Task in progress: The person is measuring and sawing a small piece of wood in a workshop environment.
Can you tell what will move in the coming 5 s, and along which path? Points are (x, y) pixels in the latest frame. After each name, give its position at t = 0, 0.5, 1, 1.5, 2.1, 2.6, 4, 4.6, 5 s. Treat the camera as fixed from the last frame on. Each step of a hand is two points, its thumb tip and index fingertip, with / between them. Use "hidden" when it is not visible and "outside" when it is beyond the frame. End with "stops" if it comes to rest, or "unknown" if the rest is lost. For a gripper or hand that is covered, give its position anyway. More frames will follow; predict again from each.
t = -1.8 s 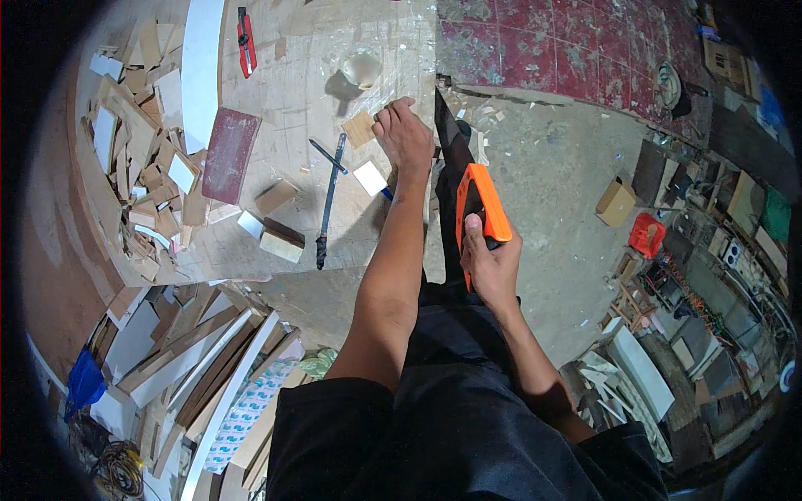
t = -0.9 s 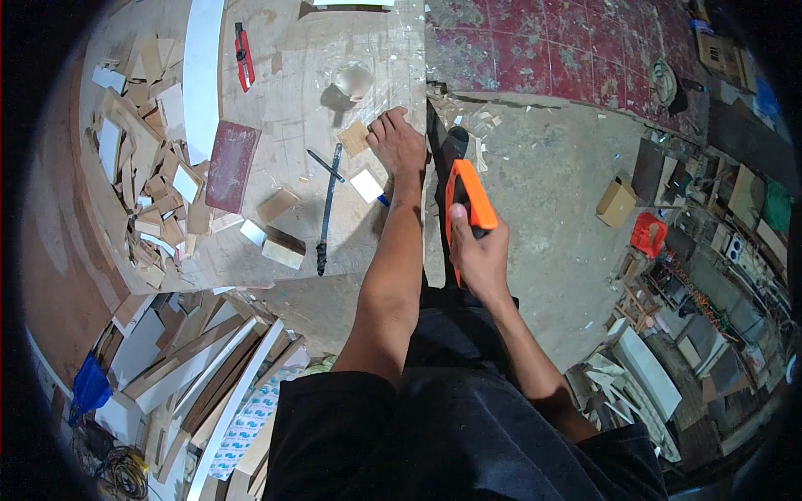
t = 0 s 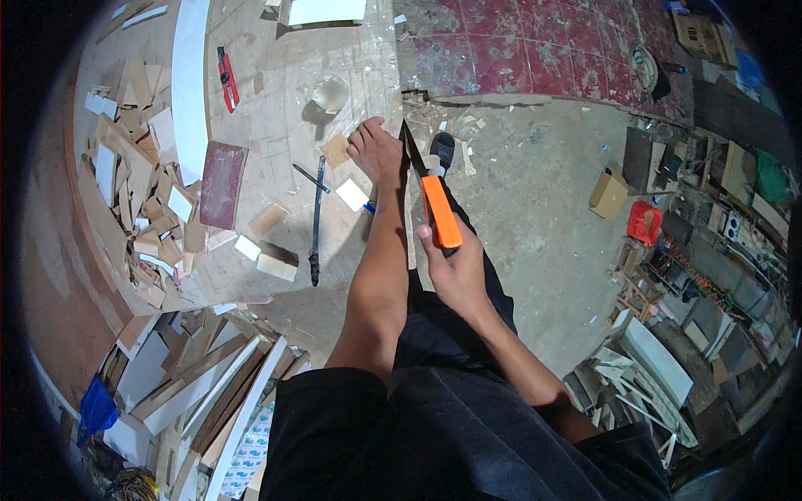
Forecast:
hand saw with orange handle: (430, 185) (437, 179) (435, 152) (438, 156) (426, 166) (430, 152) (440, 176) stops
right hand: (425, 218)/(432, 216) (428, 220)/(435, 227) (427, 178)/(433, 187) (435, 181)/(437, 191) (421, 190)/(430, 193) (419, 183)/(426, 190) (441, 214)/(444, 220) stops

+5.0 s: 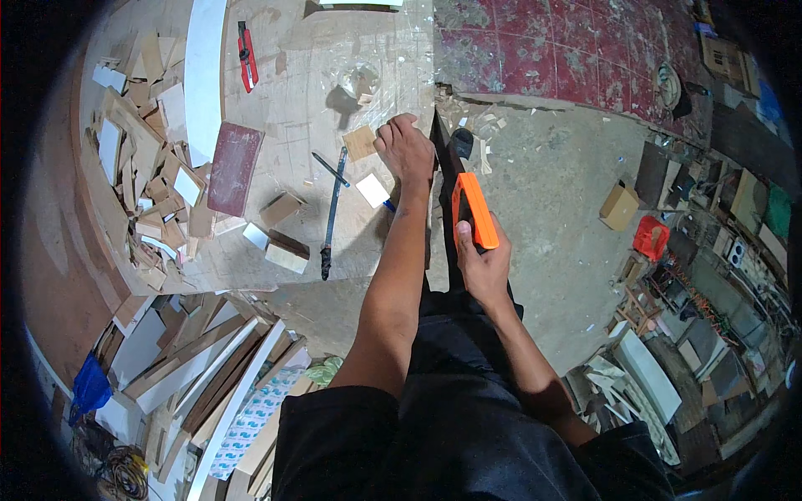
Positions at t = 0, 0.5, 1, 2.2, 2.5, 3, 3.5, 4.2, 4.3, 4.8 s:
right hand: (459, 223)/(464, 227) (455, 213)/(456, 212) (445, 210)/(456, 233) (446, 217)/(455, 237) (432, 206)/(442, 222) (443, 222)/(453, 238) (442, 226)/(453, 244) (446, 238)/(457, 257) (445, 217)/(455, 237) (442, 214)/(453, 231)

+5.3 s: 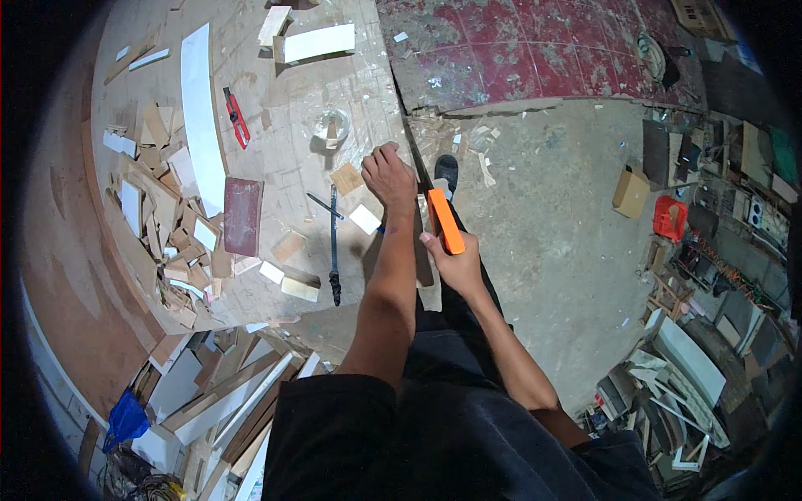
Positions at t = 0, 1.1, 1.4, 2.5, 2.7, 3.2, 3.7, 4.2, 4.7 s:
hand saw with orange handle: (435, 197) (437, 211) (433, 205) (436, 199) (450, 170) (435, 196) (437, 209) (438, 210) (437, 224)
right hand: (421, 235)/(436, 251) (426, 262)/(443, 276) (419, 249)/(435, 256) (426, 245)/(449, 247) (429, 196)/(458, 210) (423, 245)/(443, 252) (428, 262)/(448, 274) (430, 258)/(448, 269) (424, 274)/(442, 286)

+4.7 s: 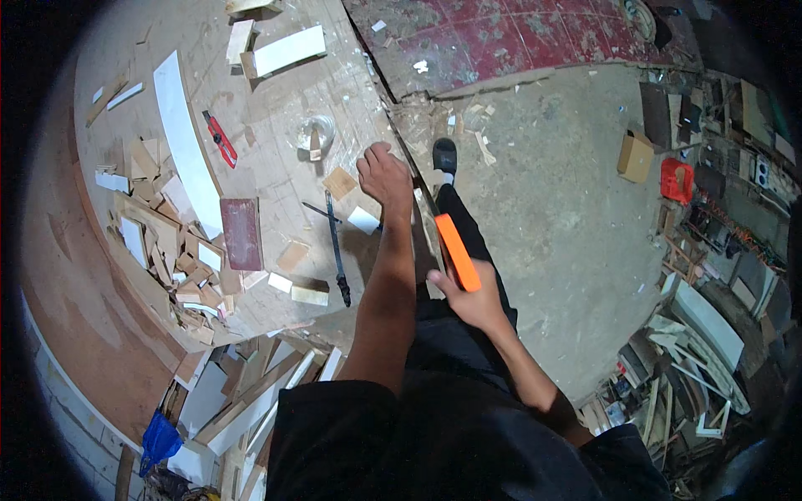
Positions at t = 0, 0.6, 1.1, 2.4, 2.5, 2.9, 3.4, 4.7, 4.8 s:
hand saw with orange handle: (441, 218) (438, 214) (447, 225) (440, 210) (450, 237) (445, 215) (446, 234) (427, 154) (422, 146)
right hand: (432, 270)/(451, 279) (429, 270)/(447, 282) (439, 298)/(459, 288) (444, 266)/(453, 264) (450, 281)/(459, 278) (446, 263)/(454, 258) (447, 285)/(454, 279) (412, 111)/(427, 140) (406, 99)/(420, 128)

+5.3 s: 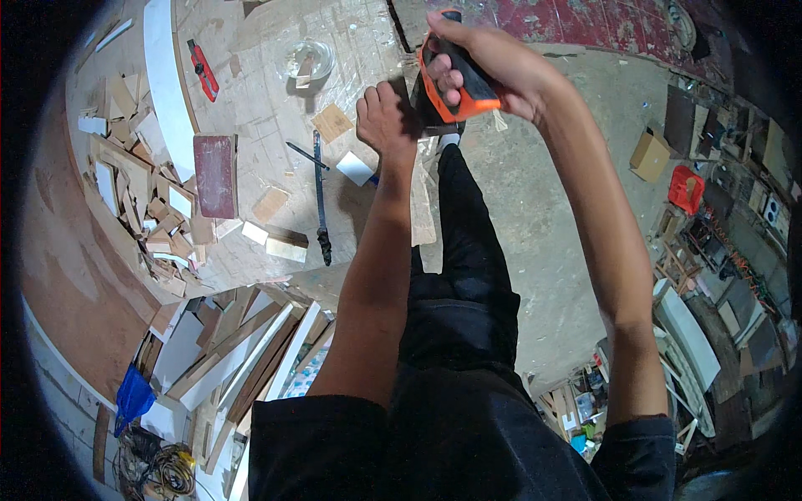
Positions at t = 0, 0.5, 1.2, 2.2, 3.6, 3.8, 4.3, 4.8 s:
hand saw with orange handle: (440, 83) (446, 147) (449, 181) (441, 169) (453, 227) (448, 239) (449, 242) (441, 230)
left hand: (403, 93)/(391, 93) (395, 97)/(392, 97) (392, 98)/(391, 101) (388, 99)/(387, 103) (404, 143)/(403, 139) (408, 155)/(408, 151) (403, 166)/(402, 157) (404, 165)/(404, 154)
right hand: (427, 21)/(437, 56) (435, 203)/(442, 190) (439, 248)/(449, 256) (428, 230)/(442, 229) (439, 283)/(462, 290) (431, 297)/(455, 301) (433, 294)/(454, 304) (427, 277)/(445, 286)

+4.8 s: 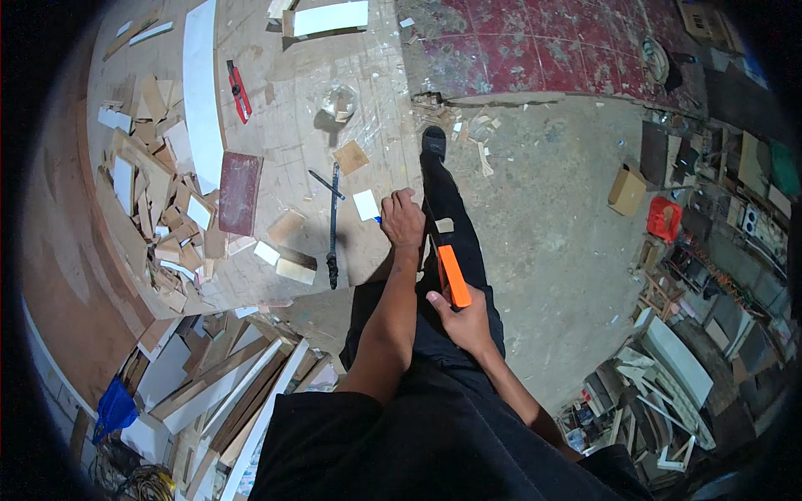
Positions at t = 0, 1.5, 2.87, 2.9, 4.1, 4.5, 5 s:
right hand: (432, 293)/(447, 302) (433, 289)/(451, 298) (438, 300)/(454, 308) (438, 298)/(454, 307) (438, 307)/(456, 316) (440, 303)/(458, 313) (436, 296)/(450, 306)

